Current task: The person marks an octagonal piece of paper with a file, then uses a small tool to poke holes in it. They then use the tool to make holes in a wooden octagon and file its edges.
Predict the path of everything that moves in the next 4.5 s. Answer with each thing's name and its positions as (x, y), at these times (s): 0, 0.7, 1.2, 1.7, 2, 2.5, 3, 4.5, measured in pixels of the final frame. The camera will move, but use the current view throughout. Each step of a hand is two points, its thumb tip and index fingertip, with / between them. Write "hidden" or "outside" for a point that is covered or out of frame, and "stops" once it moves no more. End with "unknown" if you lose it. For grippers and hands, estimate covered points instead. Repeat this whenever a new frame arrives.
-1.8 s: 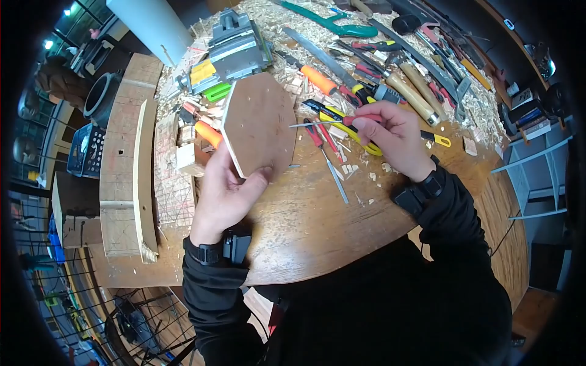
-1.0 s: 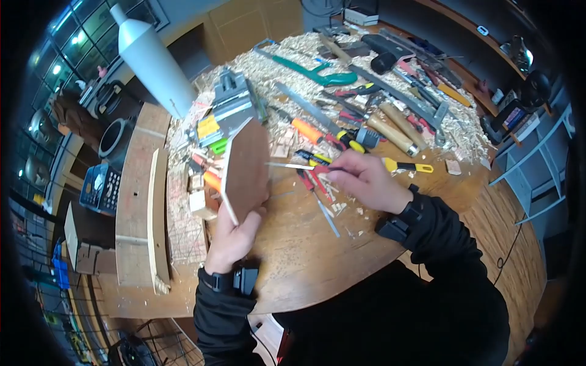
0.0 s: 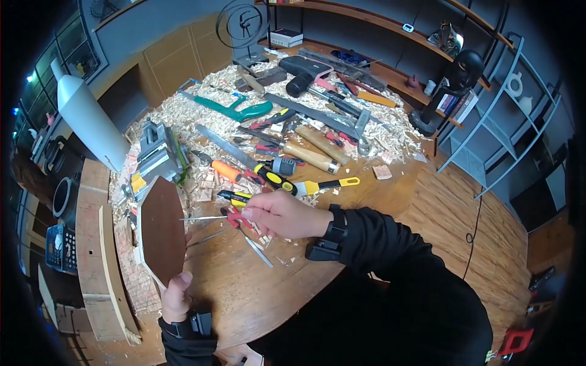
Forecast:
octagonal wooden board: (162, 231) (159, 231) (147, 230) (152, 229) (152, 225) (149, 218) (143, 219) (151, 218)
small red-handled needle file: (227, 217) (225, 213) (203, 211) (211, 213) (211, 210) (209, 211) (213, 215) (205, 229)
left hand: (186, 277)/(175, 241) (184, 277)/(176, 232) (174, 274)/(167, 230) (176, 272)/(166, 228) (172, 262)/(165, 225) (152, 239)/(155, 220) (145, 242)/(146, 221) (131, 248)/(147, 215)
right hand: (247, 223)/(248, 223) (242, 216)/(241, 217) (221, 211)/(225, 211) (232, 220)/(231, 213) (232, 212)/(228, 202) (229, 218)/(229, 207) (235, 224)/(235, 214) (230, 231)/(227, 217)

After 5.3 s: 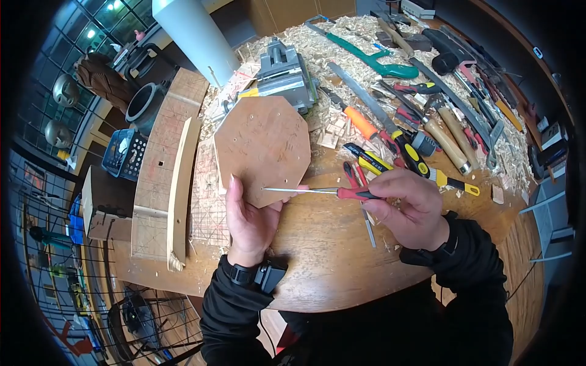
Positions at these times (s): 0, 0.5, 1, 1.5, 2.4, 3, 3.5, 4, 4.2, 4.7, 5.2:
octagonal wooden board: (262, 151) (262, 152) (267, 151) (270, 152) (280, 154) stops
small red-handled needle file: (337, 192) (334, 196) (336, 206) (339, 204) (339, 208) (339, 206) (337, 206) (336, 210) stops
left hand: (227, 176)/(256, 146) (230, 175)/(256, 146) (238, 177)/(266, 151) (251, 180)/(272, 157) (267, 180)/(290, 167) (273, 179)/(289, 163) (273, 178)/(293, 171) (269, 177)/(289, 162) stops
right hand: (367, 206)/(373, 192) (367, 212)/(369, 202) (359, 226)/(366, 210) (360, 218)/(369, 207) (357, 222)/(364, 211) (357, 221)/(365, 212) (358, 222)/(365, 212) (354, 229)/(364, 217) (354, 231)/(363, 222) (353, 228)/(362, 214) (354, 232)/(363, 220)

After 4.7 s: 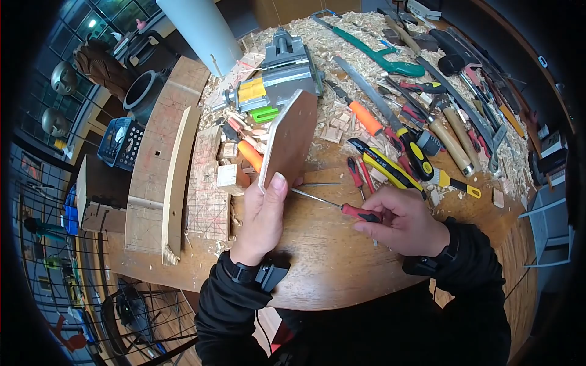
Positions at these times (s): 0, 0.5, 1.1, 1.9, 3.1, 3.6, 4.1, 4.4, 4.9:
octagonal wooden board: (288, 145) (287, 144) (291, 145) (293, 146) (298, 147) (302, 149) stops
left hand: (276, 172)/(295, 157) (277, 172)/(294, 157) (279, 173)/(291, 157) (282, 172)/(295, 165) (288, 175)/(298, 158) (294, 179)/(296, 154) stops
right hand: (358, 226)/(367, 212) (358, 230)/(368, 218) (357, 233)/(366, 225) (359, 234)/(364, 224) (358, 233)/(366, 230) (358, 236)/(371, 230) (359, 232)/(369, 230) (358, 232)/(367, 229) (357, 240)/(372, 228)

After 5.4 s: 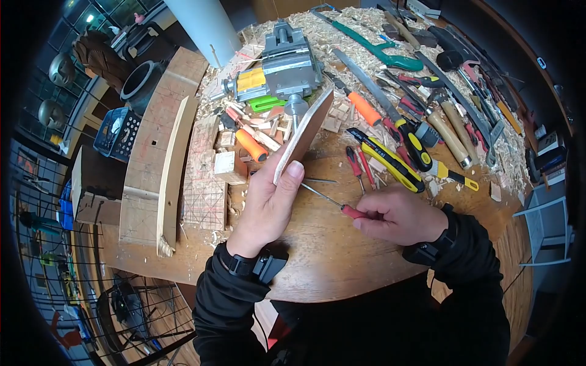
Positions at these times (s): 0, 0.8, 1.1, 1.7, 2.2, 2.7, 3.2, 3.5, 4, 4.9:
octagonal wooden board: (304, 136) (302, 136) (303, 136) (326, 153) (335, 161) (339, 166) (338, 167) (337, 166) stops
left hand: (298, 165)/(300, 142) (294, 163)/(298, 143) (292, 161)/(297, 141) (318, 184)/(309, 155) (325, 197)/(315, 157) (326, 201)/(318, 159) stops
right hand: (358, 226)/(368, 221) (360, 227)/(374, 223) (360, 227)/(377, 221) (356, 221)/(367, 214) (356, 218)/(367, 212) (354, 218)/(365, 212) (354, 218)/(365, 212) (355, 218)/(360, 211) stops

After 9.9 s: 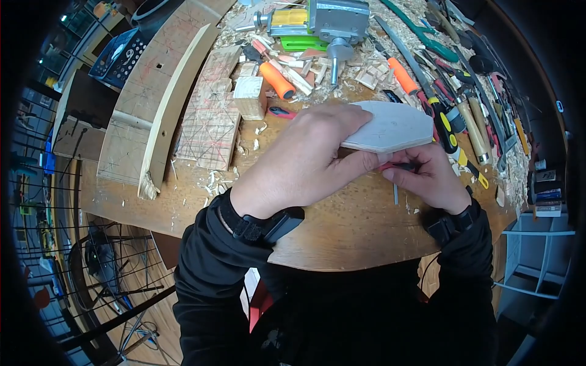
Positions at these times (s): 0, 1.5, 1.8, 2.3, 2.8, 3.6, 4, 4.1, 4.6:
octagonal wooden board: (385, 126) (377, 102) (372, 92) (341, 70) (332, 75) (348, 76) (346, 73) (347, 72) (350, 91)
small red-handled needle file: (382, 167) (376, 164) (378, 164) (399, 133) (412, 105) (437, 106) (424, 105) (422, 103) (419, 117)
left hand: (372, 159)/(367, 115) (364, 123)/(361, 105) (361, 111)/(356, 100) (323, 77)/(328, 85) (303, 63)/(319, 65) (336, 93)/(329, 99) (333, 98)/(334, 81) (337, 99)/(337, 77) (354, 158)/(357, 63)
right hand: (387, 174)/(389, 167) (387, 171)/(392, 168) (389, 172)/(393, 169) (410, 142)/(406, 145) (426, 121)/(419, 120) (447, 113)/(445, 114) (433, 121)/(429, 125) (430, 121)/(427, 125) (437, 121)/(425, 127)

